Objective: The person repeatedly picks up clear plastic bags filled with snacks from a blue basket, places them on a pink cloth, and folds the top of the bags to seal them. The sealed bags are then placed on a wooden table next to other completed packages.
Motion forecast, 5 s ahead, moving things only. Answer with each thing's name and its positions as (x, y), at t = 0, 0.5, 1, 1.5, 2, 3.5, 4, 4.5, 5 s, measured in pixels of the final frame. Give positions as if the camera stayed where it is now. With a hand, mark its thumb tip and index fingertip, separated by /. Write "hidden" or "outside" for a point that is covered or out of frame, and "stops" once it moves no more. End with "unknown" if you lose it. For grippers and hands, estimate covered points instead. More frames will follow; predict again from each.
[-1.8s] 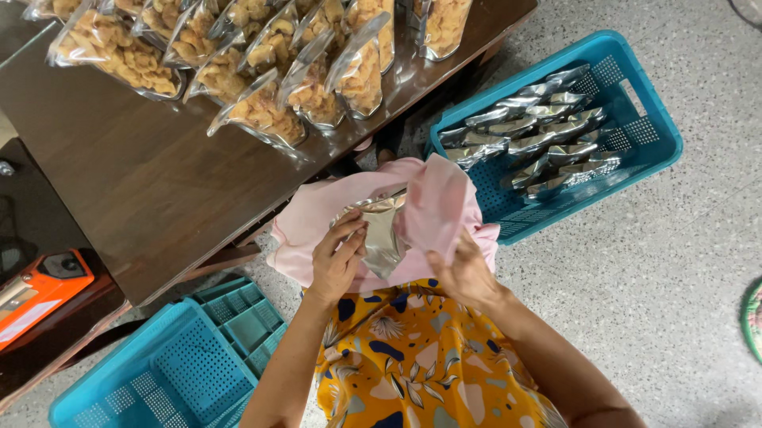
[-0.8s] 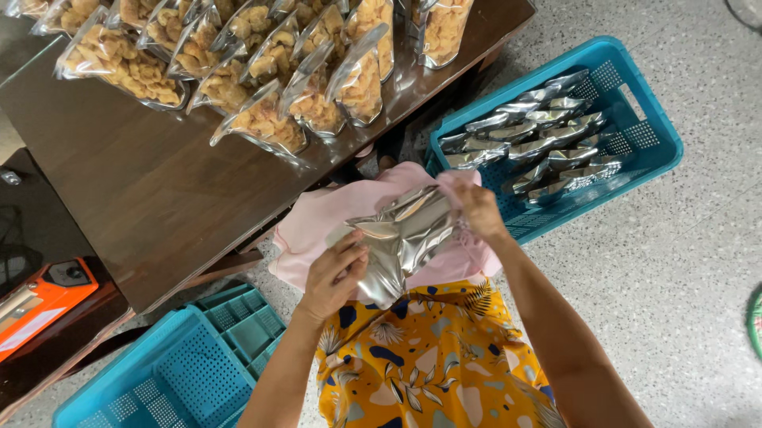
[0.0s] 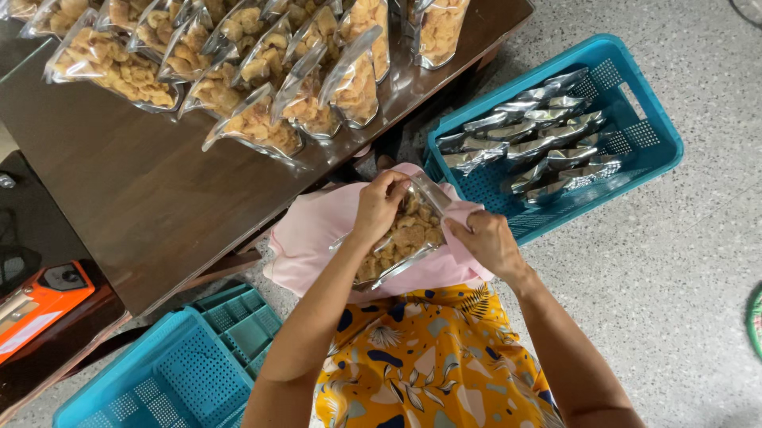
pink cloth: (351, 235) (352, 238) (359, 237) (392, 243) (390, 243) (361, 242) (360, 241) (367, 242) (370, 240)
left hand: (410, 184)/(407, 176) (407, 179)/(404, 178) (405, 185)/(404, 183) (415, 178)/(405, 178) (431, 187)/(406, 171) (432, 184)/(417, 173) (415, 178)/(417, 173) (420, 178)/(420, 179) (424, 179)/(423, 182)
right hand: (450, 222)/(463, 226) (446, 220)/(452, 219) (418, 185)/(446, 193) (503, 255)/(513, 267) (491, 212)/(489, 198) (442, 206)/(452, 193) (426, 190)/(441, 184) (429, 197)/(429, 189) (445, 214)/(447, 203)

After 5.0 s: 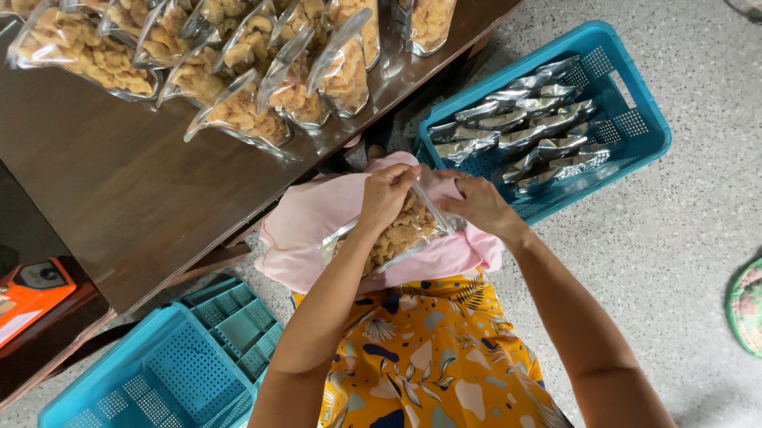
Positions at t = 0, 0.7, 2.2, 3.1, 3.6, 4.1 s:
pink cloth: (363, 232) (363, 230) (384, 238) stops
clear and silver snack pouch: (395, 231) (393, 228) (103, 98) hidden hidden (94, 57)
clear and silver snack pouch: (462, 150) (462, 150) hidden (455, 158) (472, 168) (426, 172)
left hand: (417, 169)/(417, 173) (416, 169)/(415, 166) (47, 89)/(50, 86) (433, 191)/(434, 178) (430, 195)/(432, 185) (392, 219)/(378, 196)
right hand: (439, 205)/(441, 193) (454, 225)/(460, 214) (98, 21)/(77, 9) (470, 165)/(461, 151) (474, 173)/(477, 171) (399, 241)/(399, 229)

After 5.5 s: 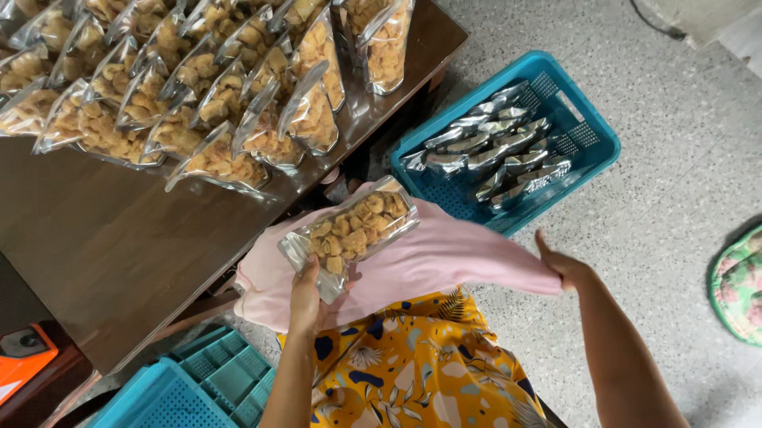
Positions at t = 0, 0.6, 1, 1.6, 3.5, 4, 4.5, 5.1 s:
pink cloth: (399, 262) (389, 269) (361, 253) (369, 253) (365, 243) (390, 255) (338, 264) (341, 266)
clear and silver snack pouch: (351, 233) (361, 235) (343, 260) (345, 253) (345, 269) (326, 262) (371, 255) (370, 249)
left hand: (311, 256)/(323, 251) (326, 262)/(333, 258) (332, 273)/(336, 268) (334, 274)/(340, 271) (338, 299)/(337, 296) (313, 275)/(303, 280) (393, 206)/(407, 185) (376, 197)/(373, 196)
right hand: (526, 236)/(527, 243) (455, 283)/(446, 268) (363, 240)/(370, 226) (376, 270)/(371, 250) (349, 299)/(352, 279) (437, 199)/(433, 186) (420, 249)/(424, 247) (398, 210)/(410, 213)

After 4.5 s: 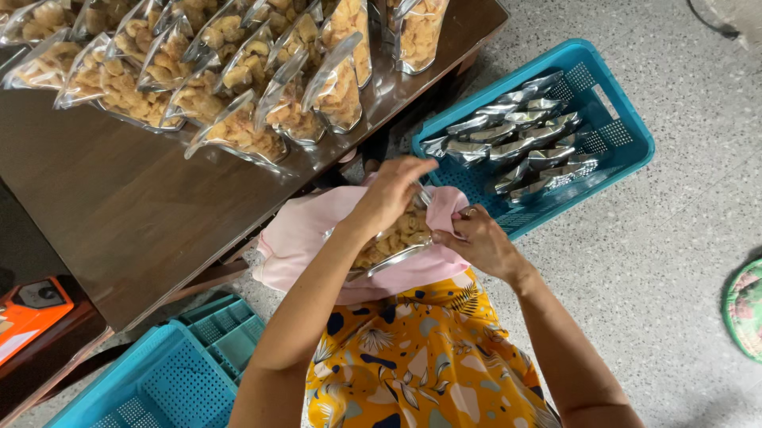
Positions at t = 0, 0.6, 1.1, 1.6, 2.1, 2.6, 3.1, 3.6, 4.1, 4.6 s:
pink cloth: (351, 244) (352, 244) (349, 244) (367, 245) (377, 245) (350, 243) (352, 244) (358, 240) (371, 245) (374, 246)
clear and silver snack pouch: (391, 238) (387, 231) (383, 232) (386, 227) (388, 227) (376, 233) (386, 231) (382, 231) (359, 257) (115, 171)
left hand: (417, 189)/(434, 168) (398, 178)/(395, 178) (397, 183)/(396, 180) (393, 178)/(389, 174) (424, 190)/(401, 170) (417, 190)/(405, 165) (405, 178)/(404, 173) (405, 175)/(407, 171) (375, 225)/(369, 224) (50, 187)/(55, 190)
right hand: (440, 236)/(443, 233) (419, 194)/(431, 198) (411, 187)/(425, 190) (474, 243)/(470, 250) (493, 213)/(487, 200) (420, 195)/(427, 181) (418, 184)/(413, 177) (442, 229)/(448, 229) (449, 248)/(441, 237) (443, 188)/(439, 185)

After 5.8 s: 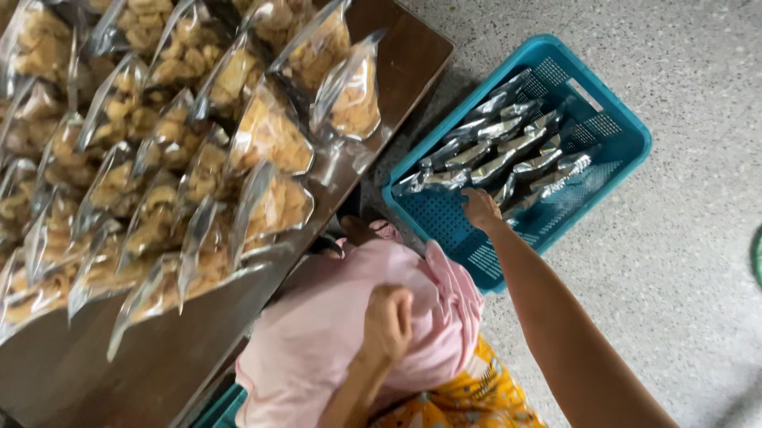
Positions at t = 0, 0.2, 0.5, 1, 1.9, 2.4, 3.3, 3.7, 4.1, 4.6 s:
pink cloth: (357, 333) (357, 333) (357, 333) (357, 333) (357, 333) (368, 324) (348, 323) (359, 355) (353, 318) (353, 340)
clear and silver snack pouch: (448, 181) (448, 181) (448, 181) (457, 190) (349, 309) (340, 311) (337, 317) (341, 323) (338, 322) (349, 318)
left hand: (407, 298)/(405, 295) (410, 306)/(409, 302) (408, 302)/(407, 297) (409, 310)/(409, 305) (304, 328)/(321, 307) (295, 332)/(319, 313) (324, 353)/(328, 335) (307, 345)/(314, 329) (319, 345)/(322, 330) (315, 344)/(316, 330)
right hand: (463, 202)/(461, 190) (463, 187)/(456, 176) (464, 190)/(456, 175) (465, 202)/(464, 198) (428, 287)/(428, 307) (445, 230)/(446, 242) (313, 381)/(312, 349) (425, 251)/(423, 231) (327, 381)/(336, 356) (420, 246)/(410, 235)

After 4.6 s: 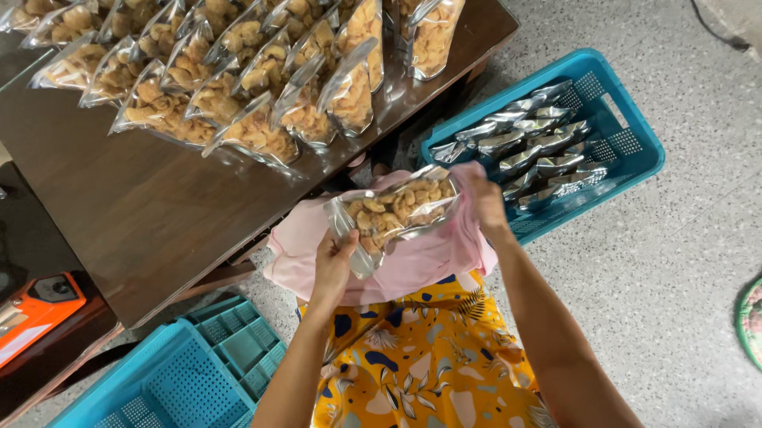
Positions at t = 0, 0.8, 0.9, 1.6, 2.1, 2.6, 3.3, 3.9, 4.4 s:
pink cloth: (381, 250) (378, 232) (378, 233) (383, 228) (448, 230) (378, 249) (368, 252) (366, 247) (396, 249)
clear and silver snack pouch: (393, 214) (388, 242) (392, 236) (374, 248) (388, 226) (403, 231) (397, 230) stops
left hand: (355, 233)/(356, 227) (361, 268)/(364, 263) (361, 263)/(363, 261) (355, 261)/(357, 258) (385, 228)/(389, 223) (425, 204)/(432, 174) (406, 182)/(406, 178) (398, 183)/(397, 178) (437, 191)/(409, 176)
right hand: (461, 183)/(453, 173) (401, 200)/(402, 196) (418, 183)/(421, 185) (378, 217)/(392, 217) (590, 180)/(553, 160) (444, 252)/(460, 242) (435, 207)/(444, 204) (417, 197)/(428, 192) (508, 226)/(501, 221)

